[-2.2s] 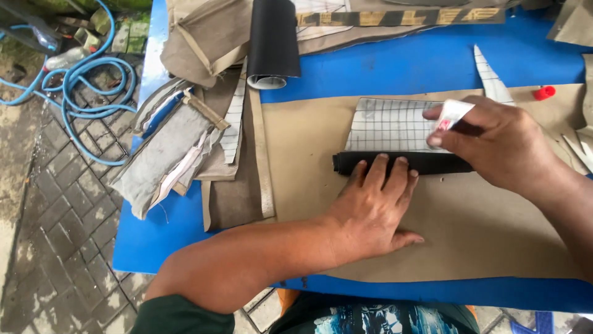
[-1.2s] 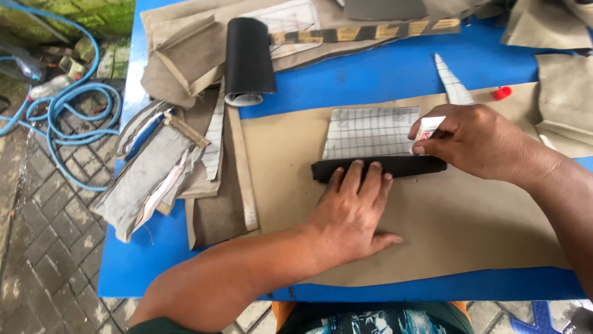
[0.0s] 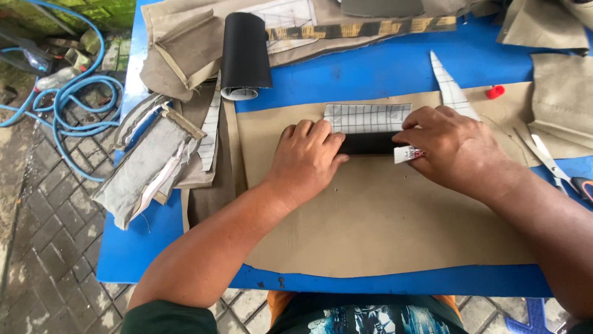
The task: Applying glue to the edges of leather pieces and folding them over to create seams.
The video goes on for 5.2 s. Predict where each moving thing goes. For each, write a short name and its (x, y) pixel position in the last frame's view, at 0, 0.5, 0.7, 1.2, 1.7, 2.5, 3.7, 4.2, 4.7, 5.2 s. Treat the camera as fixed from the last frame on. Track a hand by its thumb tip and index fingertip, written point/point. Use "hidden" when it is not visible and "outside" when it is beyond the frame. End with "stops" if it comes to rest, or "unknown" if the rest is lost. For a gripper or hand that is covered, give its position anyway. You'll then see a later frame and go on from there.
white glue tube: (408, 154) (403, 173) (406, 182) (424, 130) (330, 136) (427, 126) (394, 112) (345, 111) (414, 93) (399, 130)
black leather piece with white grid backing: (367, 130) (358, 147) (363, 152) (364, 155) (359, 161) (365, 153) (352, 139) (337, 141) (361, 138) (367, 139)
left hand: (343, 158)/(338, 137) (343, 173)/(362, 160) (349, 183)/(363, 167) (384, 237)/(366, 165) (378, 249)/(364, 176) (362, 200)/(367, 161) (379, 213)/(356, 148) (372, 214)/(357, 152) (371, 208)/(356, 150) (341, 154)/(343, 133)
right hand: (413, 154)/(398, 138) (402, 164)/(397, 153) (416, 168)/(401, 163) (423, 155)/(438, 153) (316, 158)/(320, 138) (426, 140)/(412, 134) (375, 136)/(382, 114) (331, 133)/(337, 116) (408, 111)/(406, 97) (383, 139)/(384, 124)

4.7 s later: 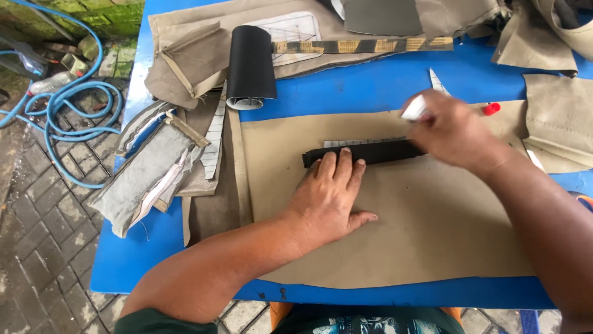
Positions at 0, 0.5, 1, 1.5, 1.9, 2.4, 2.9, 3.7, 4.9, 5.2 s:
white glue tube: (416, 109) (402, 145) (405, 145) (402, 145) (399, 153) (425, 126) (412, 155) (433, 111) (397, 153) (410, 174)
black leather piece with white grid backing: (366, 151) (371, 153) (373, 162) (368, 162) (370, 159) (379, 161) (389, 213) (382, 127) (367, 153) (366, 151)
left hand: (374, 220)/(359, 163) (344, 166)/(347, 146) (352, 160)/(351, 150) (380, 216)/(380, 158) (381, 225)/(377, 154) (340, 158)/(342, 128) (374, 205)/(367, 155) (363, 206)/(375, 171) (379, 267)/(394, 237) (349, 227)/(372, 215)
right hand: (410, 127)/(408, 113) (386, 153)/(387, 138) (393, 159)/(396, 151) (392, 153)/(402, 148) (386, 168)/(398, 159) (406, 140)/(414, 137) (401, 173)/(403, 163) (413, 113)/(414, 98) (401, 163)/(377, 137) (396, 194)/(395, 196)

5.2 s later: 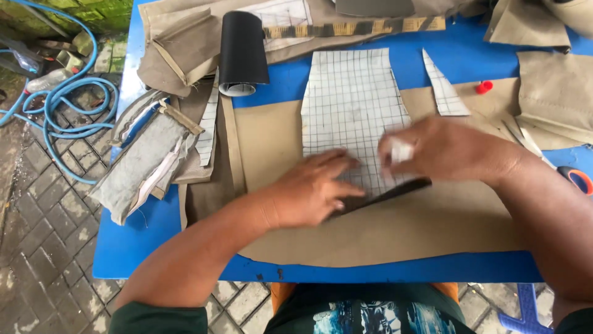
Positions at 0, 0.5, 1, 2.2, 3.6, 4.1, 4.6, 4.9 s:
white glue tube: (400, 151) (381, 183) (342, 200) (419, 190) (430, 169) (437, 158) (381, 156) (371, 160)
black leather piece with white grid backing: (354, 128) (352, 139) (353, 140) (354, 146) (357, 125) (360, 129) (355, 126) (350, 125)
left hand: (342, 207)/(364, 194) (315, 232)/(354, 189) (304, 222)/(347, 190) (306, 231)/(349, 186) (320, 187)/(324, 178) (383, 258)/(369, 188) (375, 250)/(373, 191) (380, 262)/(367, 187)
right hand: (387, 172)/(386, 174) (383, 198)/(360, 195) (332, 218)/(325, 200) (413, 206)/(403, 197) (413, 184)/(416, 164) (419, 181)/(419, 144) (377, 174)/(389, 156) (355, 173)/(356, 160)

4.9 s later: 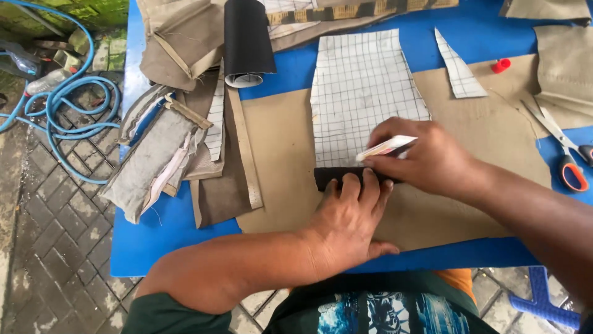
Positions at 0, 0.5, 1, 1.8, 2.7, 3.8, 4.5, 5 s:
white glue tube: (386, 148) (355, 151) (441, 138) (428, 136) (422, 127) (376, 121) (421, 138) (420, 126)
black leather piece with white grid backing: (367, 111) (371, 109) (369, 112) (367, 103) (364, 100) (360, 103) (367, 99) (367, 93)
left hand: (398, 251)/(384, 176) (402, 248)/(387, 178) (398, 233)/(387, 169) (349, 163)/(355, 146) (389, 230)/(375, 158) (388, 225)/(376, 151) (385, 213)/(379, 152) (343, 144)/(357, 119)
right hand: (370, 162)/(371, 148) (343, 165)/(346, 159) (435, 153)/(429, 150) (419, 153)/(414, 140) (411, 148)/(412, 126) (369, 139)/(365, 130) (409, 155)/(403, 148) (416, 142)/(405, 126)

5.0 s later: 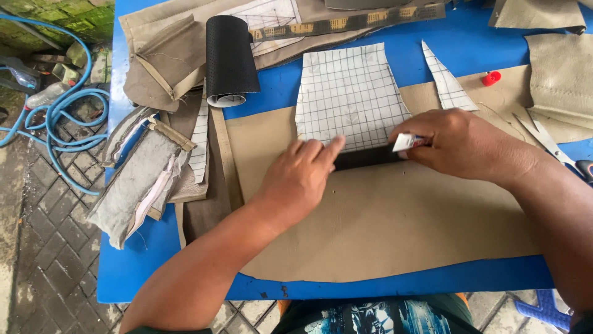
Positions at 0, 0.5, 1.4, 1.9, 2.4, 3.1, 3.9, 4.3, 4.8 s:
white glue tube: (409, 142) (403, 138) (304, 121) (396, 104) (420, 124) (405, 127) (405, 146) (384, 124) (309, 123)
black leather piece with white grid backing: (352, 109) (348, 108) (349, 103) (344, 108) (348, 105) (347, 95) (342, 125) (339, 125) (345, 118)
left hand: (329, 162)/(341, 137) (372, 219)/(358, 158) (368, 215)/(358, 161) (373, 218)/(356, 153) (370, 218)/(358, 154) (310, 139)/(328, 135) (379, 225)/(360, 158) (381, 224)/(361, 158) (384, 223)/(355, 171)
right hand: (405, 158)/(393, 142) (405, 139)/(395, 135) (295, 144)/(293, 129) (386, 125)/(386, 121) (405, 151)/(401, 137) (414, 129)/(391, 113) (409, 144)/(386, 136) (380, 137)/(371, 126) (296, 147)/(300, 136)

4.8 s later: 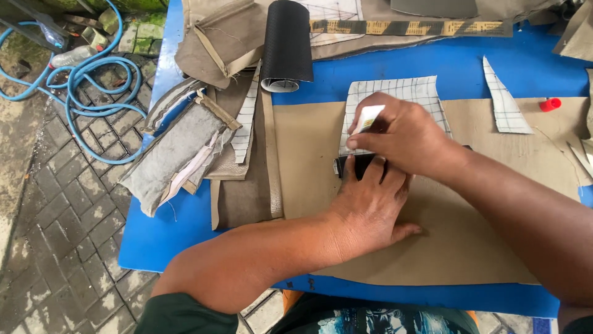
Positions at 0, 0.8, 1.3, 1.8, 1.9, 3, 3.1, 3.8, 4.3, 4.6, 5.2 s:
white glue tube: (366, 121) (459, 119) (460, 148) (449, 136) (457, 140) (416, 135) (388, 138) (464, 140) (451, 148) (443, 137) (422, 100)
black leather piece with white grid backing: (398, 122) (394, 128) (395, 122) (395, 114) (396, 114) (387, 149) (387, 153) (399, 147) (401, 137) (398, 135) (389, 137)
left hand: (422, 233)/(399, 176) (414, 232)/(409, 165) (393, 199)/(406, 160) (354, 146)/(372, 149) (365, 149)/(370, 155) (420, 250)/(403, 173) (419, 252)/(401, 170) (414, 226)/(406, 164) (374, 167)/(402, 151) (396, 174)/(402, 150) (413, 226)/(393, 150)
right hand: (348, 143)/(354, 133) (439, 138)/(445, 133) (444, 179)/(440, 156) (454, 140)/(432, 126) (442, 149)/(437, 125) (400, 151)/(393, 137) (372, 154)/(370, 142) (449, 161)/(443, 148) (444, 169)/(435, 152) (439, 150)/(436, 131) (399, 121)/(400, 112)

